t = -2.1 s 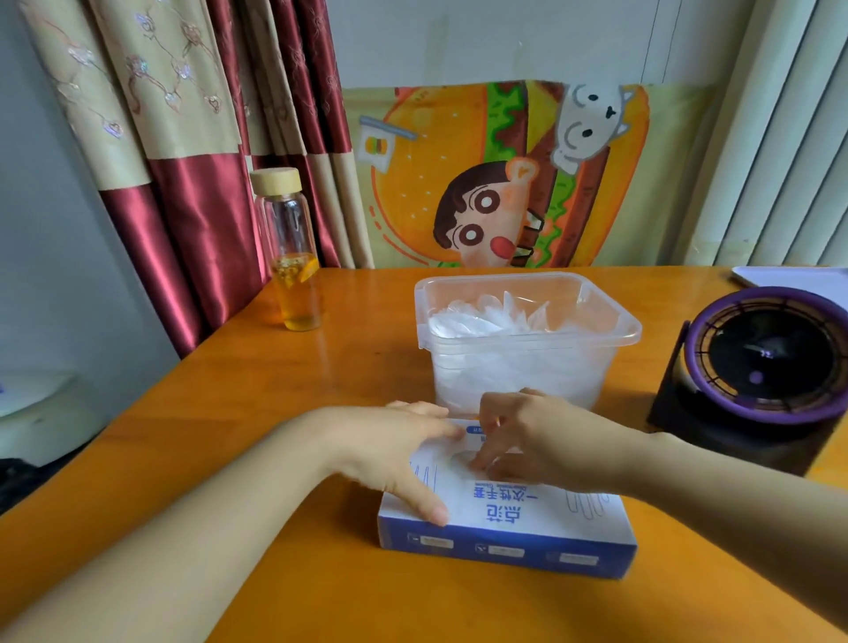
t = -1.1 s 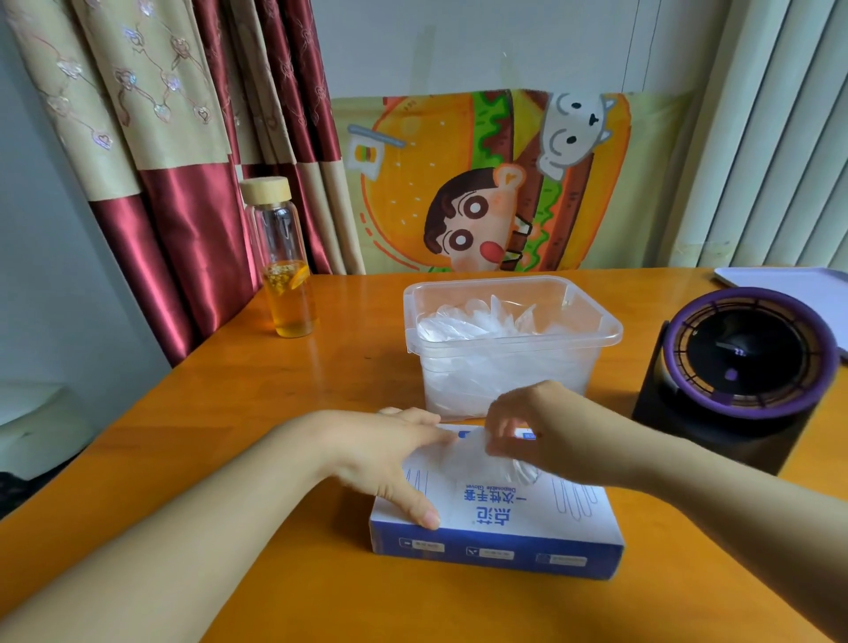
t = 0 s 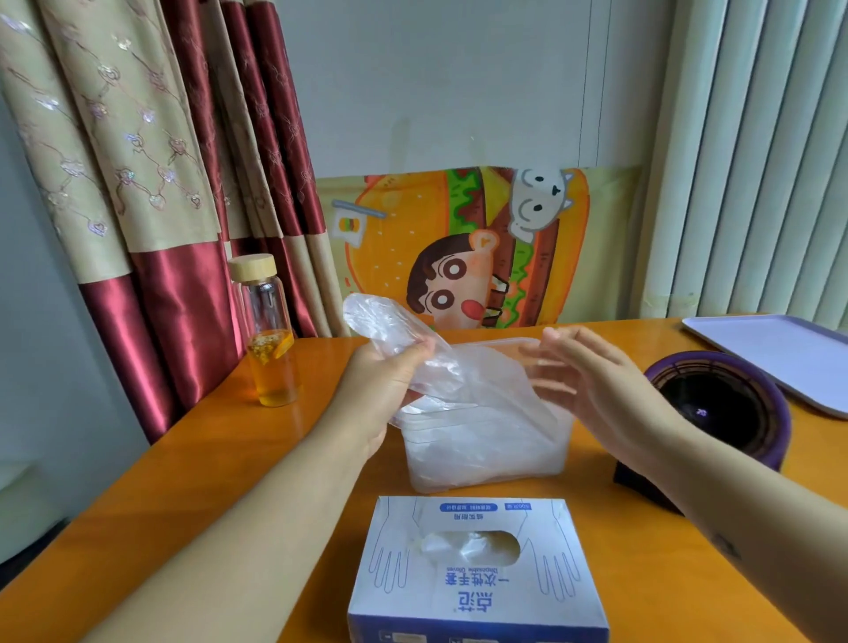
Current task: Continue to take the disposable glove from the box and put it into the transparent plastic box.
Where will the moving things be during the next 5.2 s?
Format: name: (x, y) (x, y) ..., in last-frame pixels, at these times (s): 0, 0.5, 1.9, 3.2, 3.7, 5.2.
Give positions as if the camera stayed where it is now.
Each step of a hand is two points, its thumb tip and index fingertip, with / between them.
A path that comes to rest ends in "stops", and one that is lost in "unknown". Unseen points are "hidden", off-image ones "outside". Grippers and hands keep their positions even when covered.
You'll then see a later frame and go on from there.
clear disposable plastic glove: (448, 371) (446, 357) (468, 405) (448, 403) (445, 394) hidden
clear disposable plastic glove: (457, 546) (457, 546) (457, 546) (457, 546) (457, 546) (460, 487)
left hand: (436, 336)/(433, 340) (424, 339)/(427, 344) (431, 432)/(441, 433) (429, 422)/(409, 410) (375, 389)/(375, 361) (429, 636)/(458, 515)
right hand: (537, 334)/(521, 349) (496, 361)/(486, 337) (528, 427)/(520, 393) (482, 425)/(473, 396) (479, 353)/(466, 350) (440, 431)/(436, 437)

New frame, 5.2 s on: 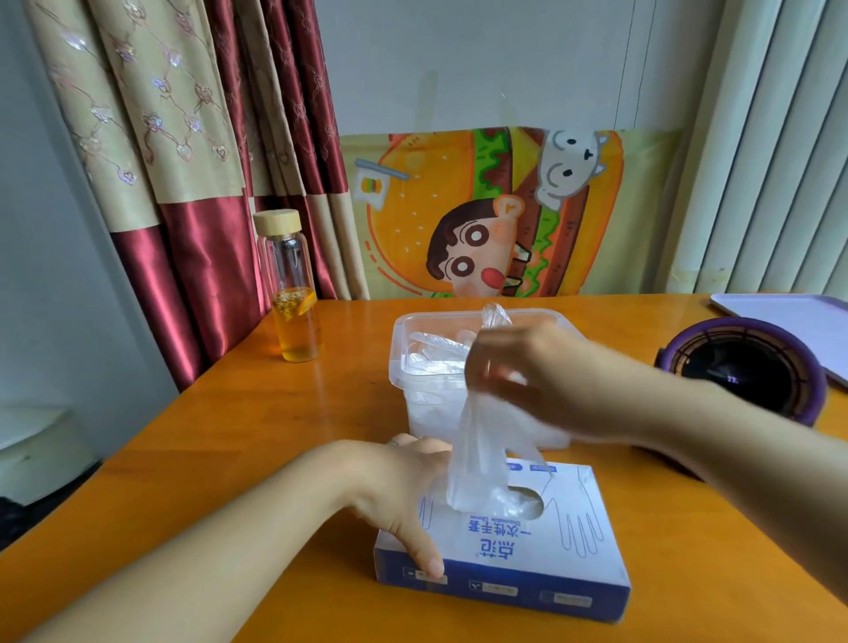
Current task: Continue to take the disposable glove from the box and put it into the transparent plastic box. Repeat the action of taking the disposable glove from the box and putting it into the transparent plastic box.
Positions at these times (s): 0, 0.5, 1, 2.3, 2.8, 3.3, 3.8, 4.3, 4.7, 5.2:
clear disposable plastic glove: (488, 431) (471, 349) (454, 335) (477, 350) (478, 381) (476, 381) (460, 370) (465, 357) hidden hidden
right hand: (469, 378)/(465, 385) (532, 333)/(514, 335) (543, 283)/(544, 304) (490, 381)/(479, 362) (501, 411)/(494, 366) (511, 418)/(496, 382) (498, 409)/(496, 382) (478, 326)/(466, 318) (496, 504)/(453, 487) (474, 487)/(468, 487)

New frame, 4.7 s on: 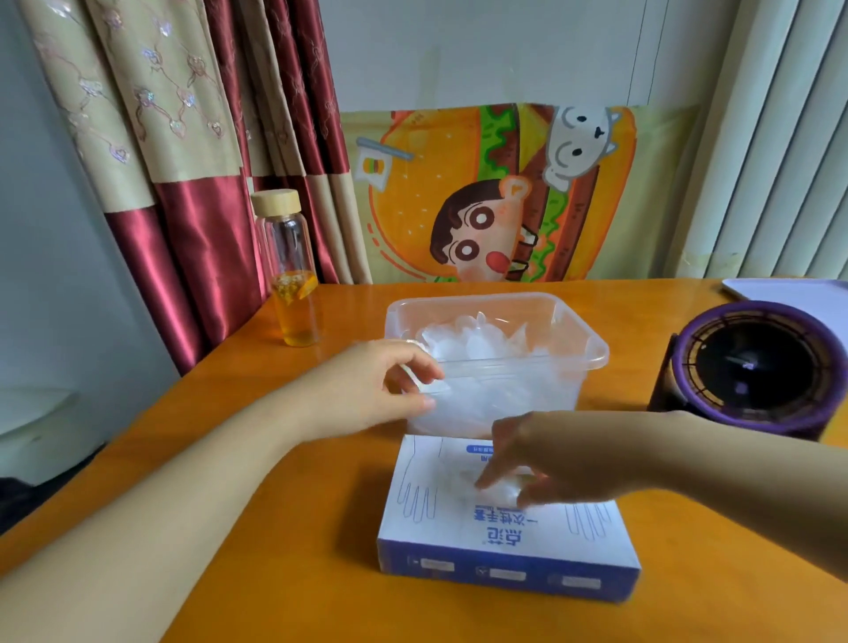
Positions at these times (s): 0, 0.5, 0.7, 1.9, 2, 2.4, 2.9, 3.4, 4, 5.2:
clear disposable plastic glove: (490, 485) (476, 479) (497, 477) (434, 371) (440, 364) (471, 334) (491, 331) (485, 360) (476, 360) (458, 362)
left hand: (442, 402)/(453, 375) (453, 565)/(483, 448) (457, 565)/(482, 454) (467, 310)/(465, 316) (476, 303)/(478, 313) (432, 301)/(430, 298) (499, 342)/(475, 354) (451, 403)/(443, 390) (458, 355)/(452, 377) (432, 368)/(420, 337)
right hand: (503, 492)/(458, 475) (480, 475)/(474, 475) (484, 439)/(492, 451) (500, 326)/(495, 340) (488, 343)/(466, 315) (530, 324)/(515, 282) (524, 360)/(520, 317) (542, 366)/(535, 350) (493, 364)/(474, 336) (509, 404)/(489, 364)

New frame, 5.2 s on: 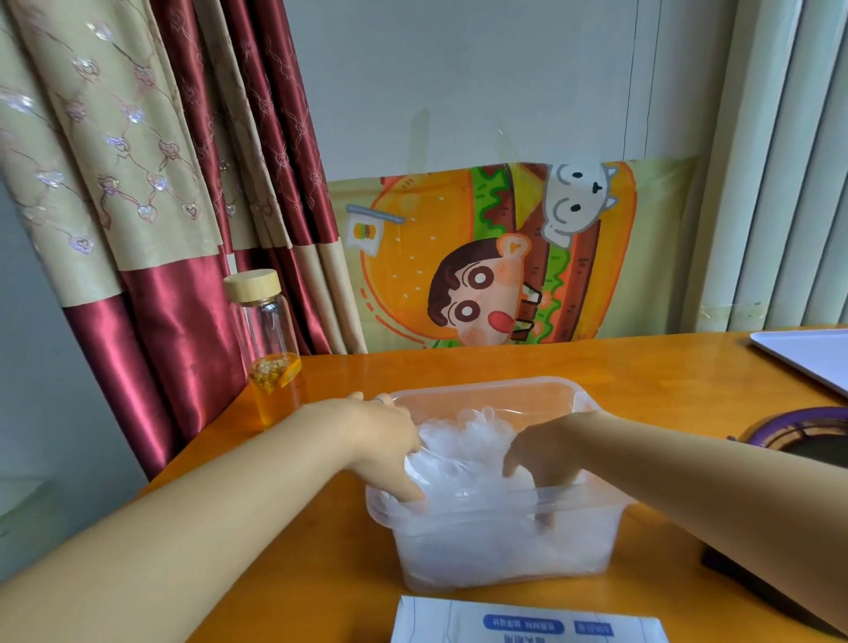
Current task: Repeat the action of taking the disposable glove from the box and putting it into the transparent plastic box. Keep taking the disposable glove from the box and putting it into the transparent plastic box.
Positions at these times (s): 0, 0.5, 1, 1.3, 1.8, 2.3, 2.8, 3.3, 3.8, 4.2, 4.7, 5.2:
clear disposable plastic glove: outside outside outside outside (525, 555) (516, 544) (530, 548) (485, 530) (477, 467) (470, 438) (504, 445) (491, 475)
left hand: (430, 495)/(416, 443) (433, 468)/(446, 422) outside/(510, 622) outside/(501, 623) outside outside/(457, 353) (566, 516)/(516, 413) (474, 451)/(491, 419) (483, 412)/(491, 401) (484, 402)/(492, 405) (480, 415)/(485, 424) (510, 452)/(517, 445)
right hand: (530, 528)/(501, 464) (494, 461)/(485, 457) outside outside (555, 418)/(542, 431) (538, 498)/(519, 511) (536, 502)/(502, 467) (566, 443)/(570, 481) (509, 442)/(506, 382) (502, 433)/(479, 392) (507, 393)/(487, 387) (539, 490)/(515, 454)

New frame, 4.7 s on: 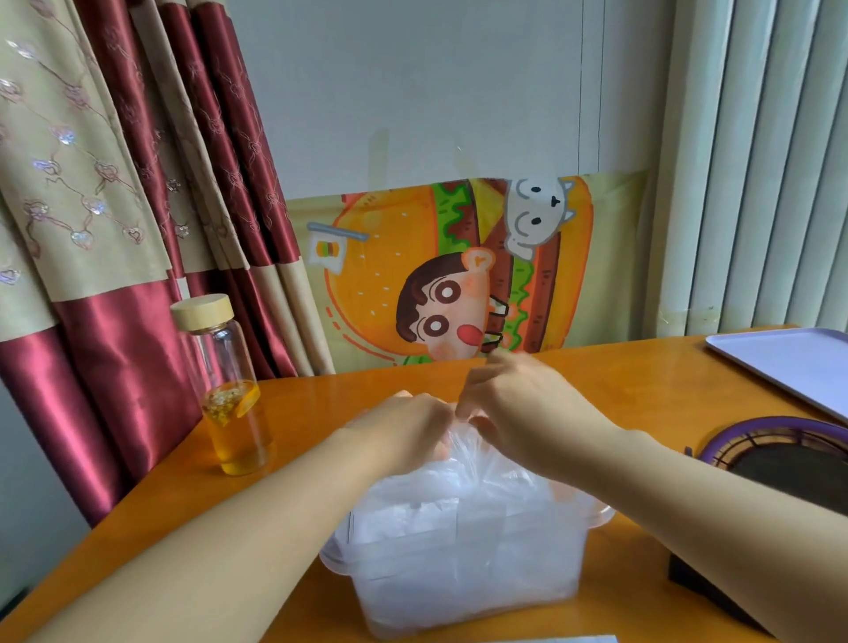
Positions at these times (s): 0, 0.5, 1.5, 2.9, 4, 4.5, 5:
clear disposable plastic glove: (466, 471) (457, 501) (454, 502) (434, 494) hidden hidden hidden
left hand: (443, 438)/(448, 448) (474, 477)/(482, 468) (390, 523)/(442, 504) (395, 515)/(382, 487) outside outside outside
right hand: (466, 416)/(446, 411) (506, 514)/(483, 475) (503, 507)/(464, 488) (486, 543)/(476, 542) outside outside outside

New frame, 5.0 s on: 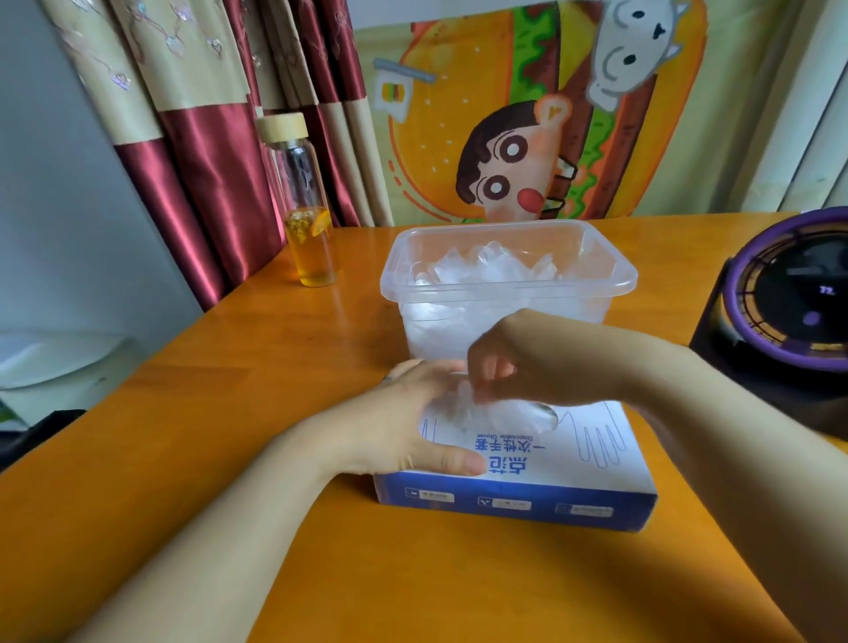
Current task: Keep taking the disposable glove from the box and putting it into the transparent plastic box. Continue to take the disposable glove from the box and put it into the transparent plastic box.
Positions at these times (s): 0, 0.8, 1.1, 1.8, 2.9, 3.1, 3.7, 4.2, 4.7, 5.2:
clear disposable plastic glove: (488, 411) (479, 242) (443, 277) (504, 260) (492, 307) (493, 313) (481, 289) (457, 268) hidden hidden
clear disposable plastic glove: hidden (486, 413) (486, 413) (486, 413) (486, 413) (486, 413) (486, 413) (486, 413) (486, 413) (496, 385)
left hand: (498, 467)/(507, 385) (465, 218)/(484, 172) (446, 208)/(466, 229) (495, 246)/(479, 218) (440, 296)/(480, 314) (453, 324)/(464, 323) (442, 295)/(420, 292) (418, 237)/(434, 229) (478, 468)/(490, 355) (491, 475)/(495, 375)
right hand: (465, 390)/(467, 390) (509, 208)/(504, 210) (617, 98)/(592, 129) (545, 253)/(547, 219) (535, 307)/(503, 287) (534, 313)/(506, 286) (522, 333)/(524, 303) (492, 317)/(488, 318) (490, 424)/(460, 422) (480, 325)/(475, 328)

